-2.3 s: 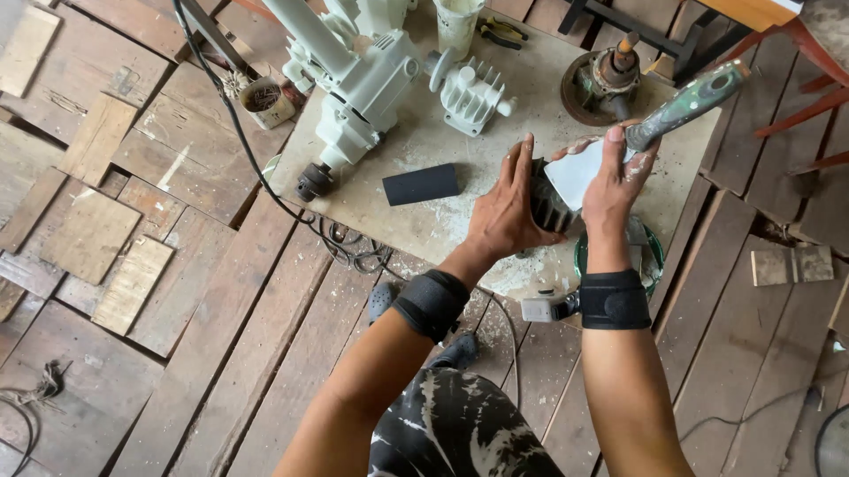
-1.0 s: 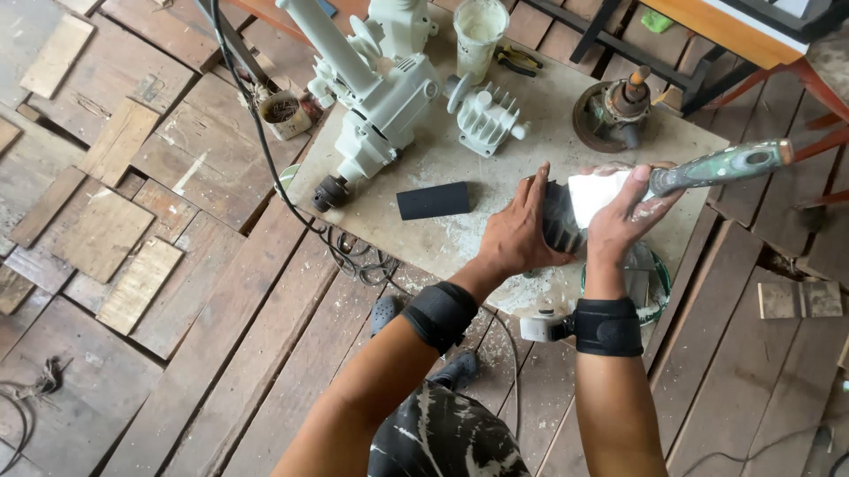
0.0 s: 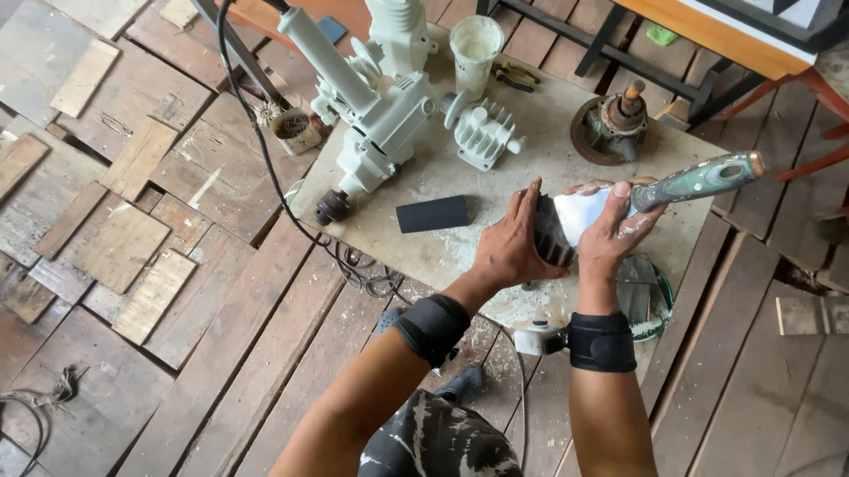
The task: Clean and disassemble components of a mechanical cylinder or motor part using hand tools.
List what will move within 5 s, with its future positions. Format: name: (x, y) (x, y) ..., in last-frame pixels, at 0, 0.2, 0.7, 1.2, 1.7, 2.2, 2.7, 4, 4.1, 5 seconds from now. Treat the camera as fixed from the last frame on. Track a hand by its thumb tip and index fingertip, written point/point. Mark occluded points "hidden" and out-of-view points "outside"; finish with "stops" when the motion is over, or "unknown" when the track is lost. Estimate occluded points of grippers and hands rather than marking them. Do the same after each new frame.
green-handled metal scraper: (646, 197) (653, 199) (649, 198) (638, 194) (646, 188) (650, 188) (660, 207) (653, 270) (658, 280) (659, 286)
dark green finned cylinder: (552, 235) (553, 229) (549, 234) (549, 234) (551, 234) (548, 239) (552, 240) (549, 248) (541, 259) (551, 252)
left hand: (565, 277)/(531, 175) (565, 277)/(533, 174) (567, 275)/(532, 174) (567, 276)/(533, 177) (565, 277)/(532, 176) (564, 278)/(533, 177) (561, 281)/(540, 186) (540, 288)/(541, 202) (535, 273)/(555, 209) (573, 186)/(589, 228)
right hand: (621, 184)/(636, 178) (630, 185)/(655, 176) (626, 188)/(666, 179) (611, 183)/(629, 173) (620, 178)/(645, 170) (626, 183)/(670, 174) (634, 203)/(670, 185) (637, 236)/(628, 235) (641, 246)/(635, 245) (650, 248)/(642, 248)

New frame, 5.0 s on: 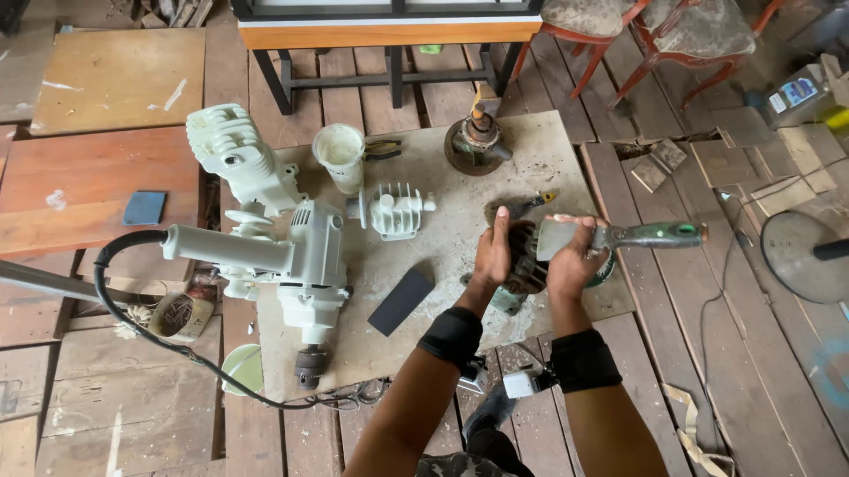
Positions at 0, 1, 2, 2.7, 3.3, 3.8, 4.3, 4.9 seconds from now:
green-handled metal scraper: (614, 237) (592, 193) (595, 200) (586, 199) (580, 190) (582, 195) (586, 214) (591, 199)
left hand: (500, 207)/(528, 226) (519, 222)/(509, 229) (543, 276)/(525, 220) (507, 208)/(506, 225) (499, 209)/(503, 228) stops
right hand: (588, 216)/(580, 219) (566, 188)/(554, 196) (558, 197)/(556, 195) (550, 196)/(538, 205) (548, 194)/(540, 200) (550, 198)/(541, 205) (552, 211)/(545, 215) (557, 199)/(554, 202)

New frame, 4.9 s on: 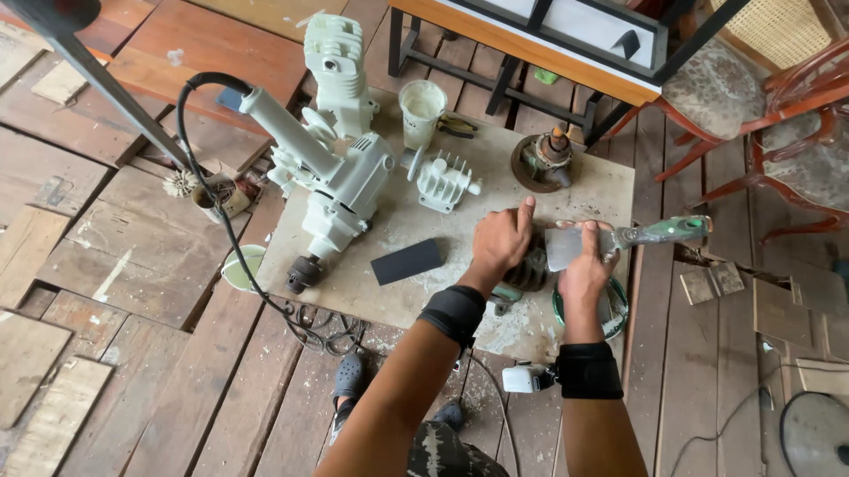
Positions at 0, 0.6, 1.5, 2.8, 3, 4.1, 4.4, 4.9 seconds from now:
green-handled metal scraper: (622, 237) (614, 235) (617, 248) (609, 256) (608, 259) (622, 256) (617, 259) (617, 245)

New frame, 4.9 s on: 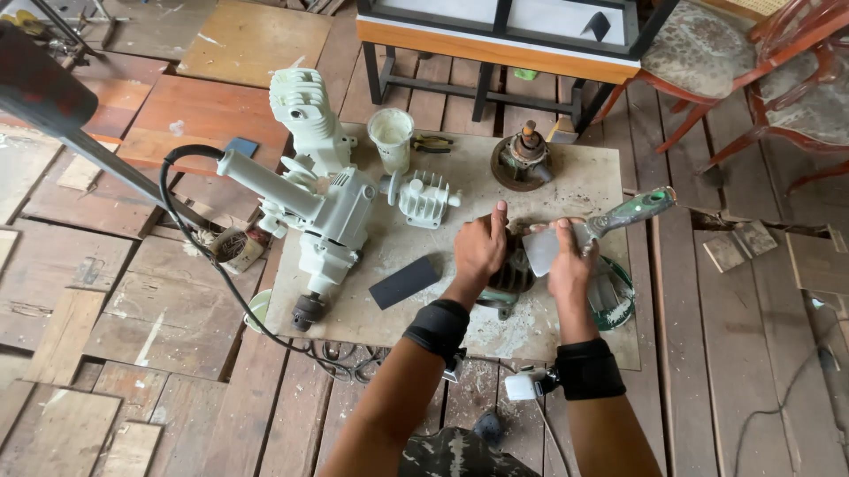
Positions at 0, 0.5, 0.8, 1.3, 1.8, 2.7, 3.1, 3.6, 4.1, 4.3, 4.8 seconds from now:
green-handled metal scraper: (596, 228) (594, 225) (593, 228) (592, 245) (589, 216) (568, 196) (570, 195) (566, 196) (561, 193) stops
right hand: (563, 220)/(557, 225) (562, 221)/(553, 226) (560, 223)/(553, 227) (559, 232)/(549, 235) (557, 213)/(549, 220) (538, 195)/(530, 205) (543, 193)/(533, 200) (537, 195)/(528, 203) (531, 198)/(524, 208) stops

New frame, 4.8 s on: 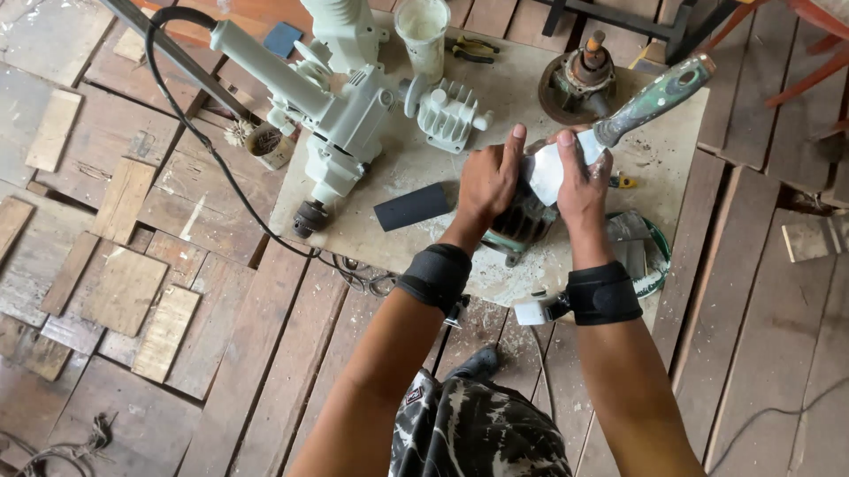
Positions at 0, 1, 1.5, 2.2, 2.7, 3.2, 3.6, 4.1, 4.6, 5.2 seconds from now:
green-handled metal scraper: (606, 134) (629, 144) (627, 142) (621, 155) (635, 158) (632, 167) (645, 169) (641, 164) (647, 167) (642, 182)
left hand: (520, 131)/(515, 167) (523, 129)/(517, 169) (520, 129)/(523, 162) (518, 128)/(521, 168) (517, 130)/(526, 163) (522, 130)/(525, 170) (523, 134)/(532, 164) (526, 137)/(533, 167) (528, 137)/(525, 177) (526, 135)/(533, 165)
right hand: (566, 134)/(554, 145) (594, 132)/(580, 141) (587, 133)/(577, 140) (581, 142)/(570, 151) (601, 141)/(587, 145) (590, 159)/(597, 158) (612, 150)/(601, 153) (607, 152)/(591, 157) (606, 152)/(597, 154) (613, 162)/(599, 163)

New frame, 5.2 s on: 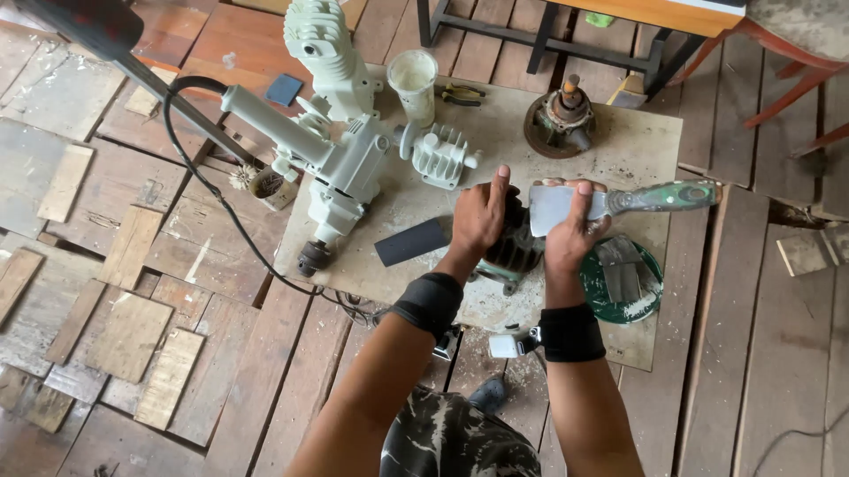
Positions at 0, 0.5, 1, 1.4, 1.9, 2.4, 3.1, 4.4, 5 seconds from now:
green-handled metal scraper: (617, 201) (614, 198) (613, 202) (615, 200) (600, 202) (618, 199) (594, 232) (611, 293) (615, 298)
left hand: (502, 165)/(515, 192) (503, 169)/(515, 196) (503, 168)/(504, 206) (501, 170)/(511, 196) (503, 178)/(509, 189) (494, 165)/(509, 188) (510, 178)/(505, 195) (521, 185)/(511, 198) (521, 183)/(511, 197)
right hand: (587, 184)/(575, 186) (582, 183)/(571, 185) (578, 184)/(567, 185) (582, 188)/(566, 187) (566, 189)/(555, 193) (598, 186)/(583, 185) (563, 221)/(554, 222) (571, 257)/(581, 256) (574, 262)/(592, 265)

